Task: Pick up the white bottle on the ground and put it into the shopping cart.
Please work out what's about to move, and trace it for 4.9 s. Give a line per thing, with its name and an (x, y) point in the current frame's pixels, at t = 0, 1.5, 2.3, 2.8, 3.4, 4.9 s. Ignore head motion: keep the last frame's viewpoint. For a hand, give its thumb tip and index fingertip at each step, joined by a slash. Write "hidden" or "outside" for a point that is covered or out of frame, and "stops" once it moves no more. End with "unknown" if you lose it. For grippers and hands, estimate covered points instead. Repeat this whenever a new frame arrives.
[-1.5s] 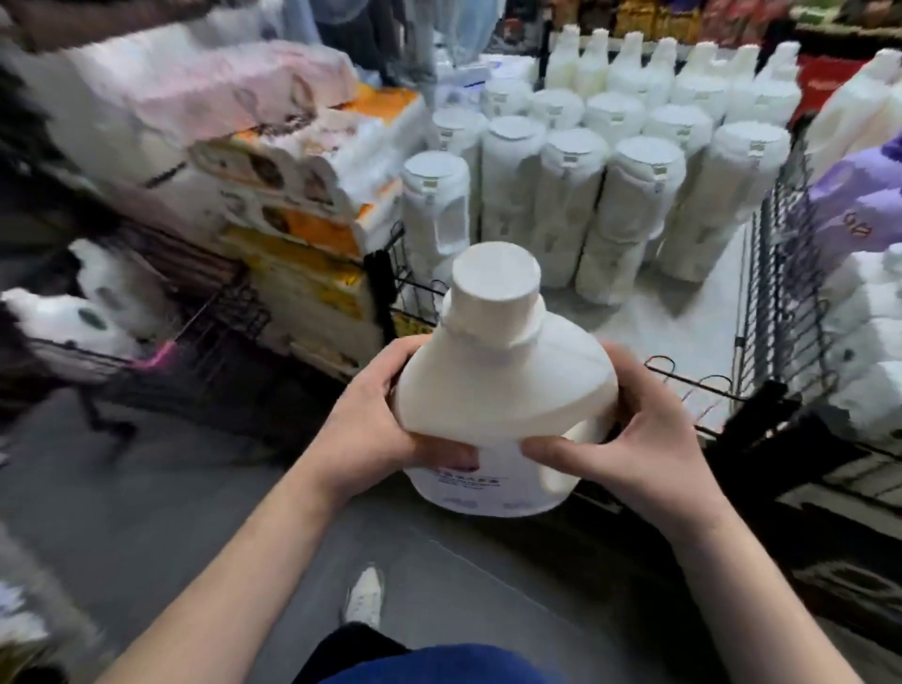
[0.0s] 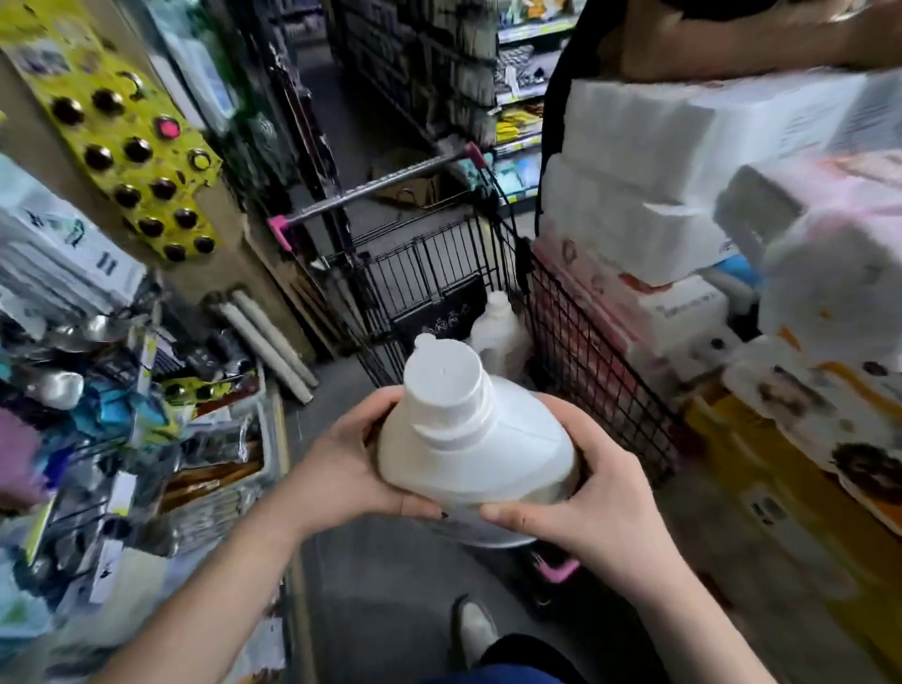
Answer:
white detergent bottle: (476, 444) (465, 384) (462, 423) (464, 410) (464, 410) hidden
left hand: (432, 517)/(429, 408) (436, 397)/(466, 368) (430, 427)/(465, 407) (445, 394)/(477, 365) (522, 221)/(561, 181) unknown
right hand: (491, 531)/(517, 412) (447, 402)/(487, 367) (447, 432)/(486, 408) (463, 389)/(502, 387) (558, 234)/(619, 209) unknown

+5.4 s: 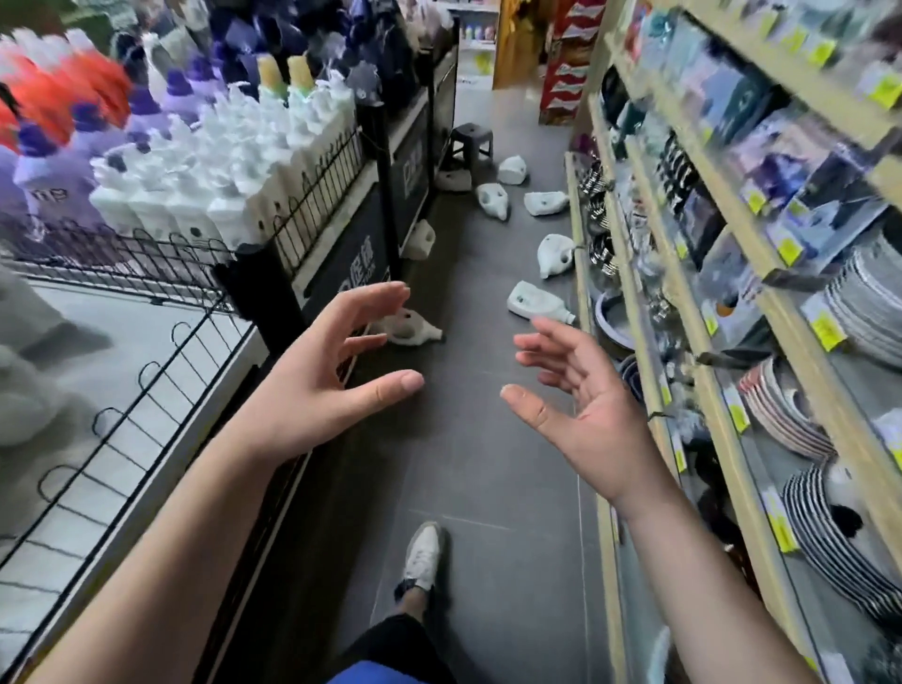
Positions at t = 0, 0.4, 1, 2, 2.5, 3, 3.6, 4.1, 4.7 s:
white detergent bottle: (404, 329) (404, 329) (404, 329) (404, 329) (404, 329) (406, 326) (430, 344) (436, 345) (436, 293)
left hand: (420, 374)/(403, 295) (408, 158)/(406, 127) (440, 113)/(430, 102) (428, 244)/(422, 237) (424, 310)/(425, 302) (420, 319)/(409, 309) (429, 317)/(409, 339) (432, 318)/(420, 342) (434, 290)/(420, 286)
right hand: (507, 391)/(531, 321) (475, 181)/(495, 151) (473, 131)/(480, 113) (429, 263)/(438, 264) (423, 327)/(431, 337) (422, 326)/(431, 335) (431, 315)/(443, 318) (435, 319)/(445, 332) (441, 286)/(449, 285)

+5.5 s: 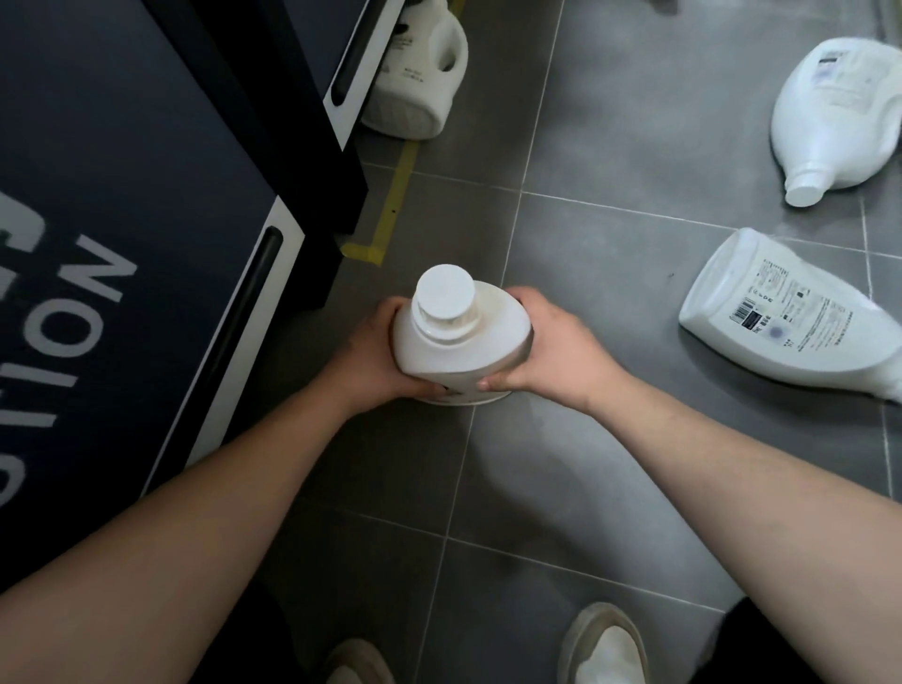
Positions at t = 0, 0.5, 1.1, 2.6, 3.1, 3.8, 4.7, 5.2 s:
white detergent bottle: (459, 338) (452, 360) hidden hidden hidden hidden hidden hidden
left hand: (447, 395)/(420, 302) (434, 445)/(394, 315) unknown
right hand: (480, 388)/(494, 298) (491, 430)/(494, 302) unknown

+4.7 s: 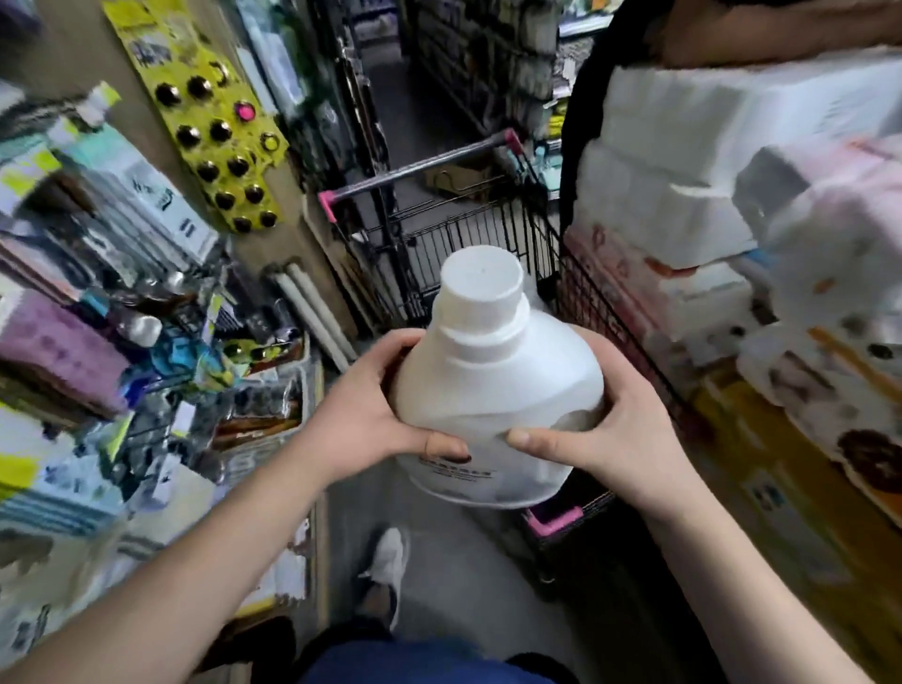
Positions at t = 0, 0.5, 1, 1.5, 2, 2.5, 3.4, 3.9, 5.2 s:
white detergent bottle: (493, 392) (535, 302) (544, 336) (524, 376) (514, 390) (517, 392) (517, 392) (517, 392) hidden
left hand: (468, 458)/(447, 336) (493, 302)/(515, 246) (505, 324)/(541, 290) (506, 357)/(524, 338) (497, 372)/(521, 352) (500, 340)/(535, 316) (563, 180)/(615, 152) (619, 271)/(742, 269) unknown
right hand: (512, 447)/(540, 336) (514, 302)/(561, 251) (514, 324)/(560, 294) (507, 364)/(547, 347) (502, 368)/(540, 362) (522, 354)/(553, 344) (593, 206)/(666, 181) (640, 332)/(767, 346) unknown

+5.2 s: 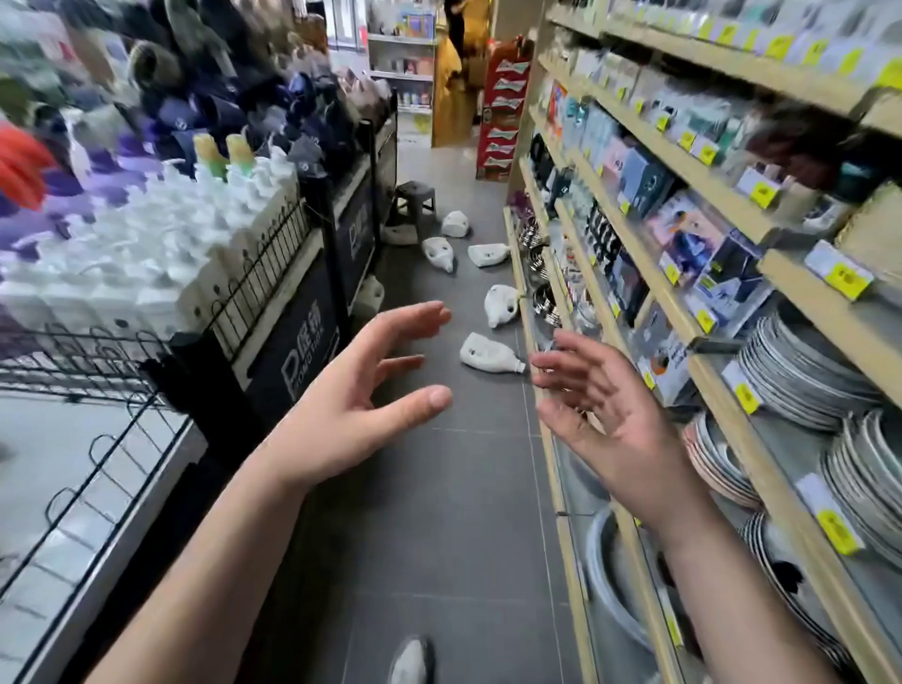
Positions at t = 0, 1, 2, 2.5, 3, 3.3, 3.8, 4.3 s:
left hand: (449, 384)/(439, 309) (505, 158)/(500, 156) (500, 238)/(500, 239) (490, 332)/(492, 327) (484, 347)/(480, 337) (477, 362)/(459, 359) (480, 356)/(461, 364) (484, 343)/(469, 350)
right hand: (537, 398)/(555, 336) (537, 176)/(540, 168) (513, 260)/(520, 262) (500, 344)/(505, 360) (500, 351)/(506, 363) (491, 347)/(500, 352) (486, 348)/(493, 364) (488, 350)/(496, 356)

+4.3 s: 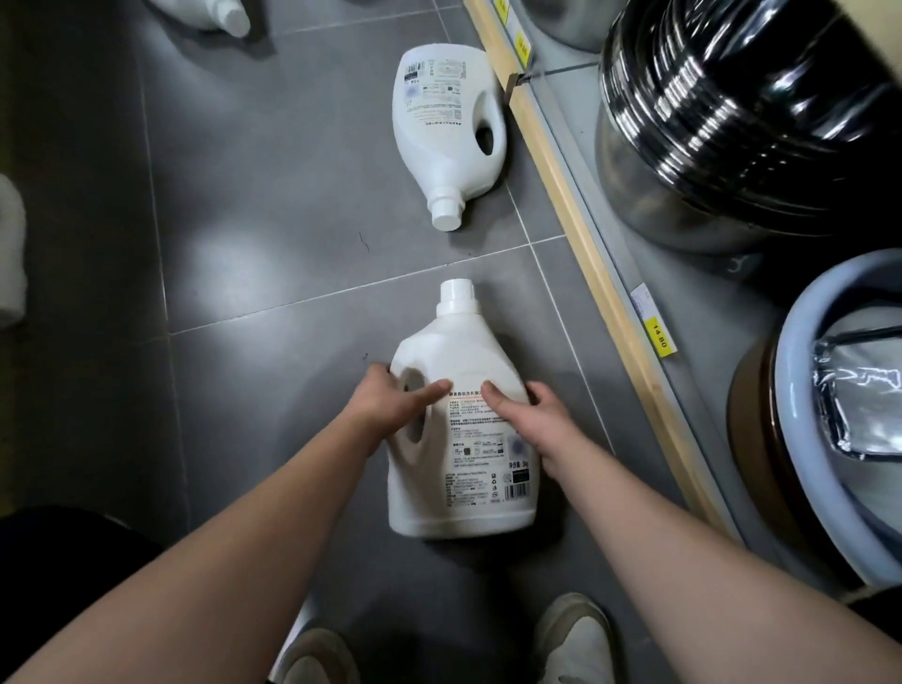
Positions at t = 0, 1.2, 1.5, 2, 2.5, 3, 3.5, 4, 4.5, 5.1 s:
white detergent bottle: (459, 423) (455, 352) (464, 330) hidden hidden hidden hidden hidden hidden hidden
left hand: (459, 383)/(405, 381) (429, 399)/(400, 316) (433, 432)/(381, 264) unknown
right hand: (479, 388)/(507, 387) (460, 417)/(506, 339) (481, 468)/(555, 308) unknown

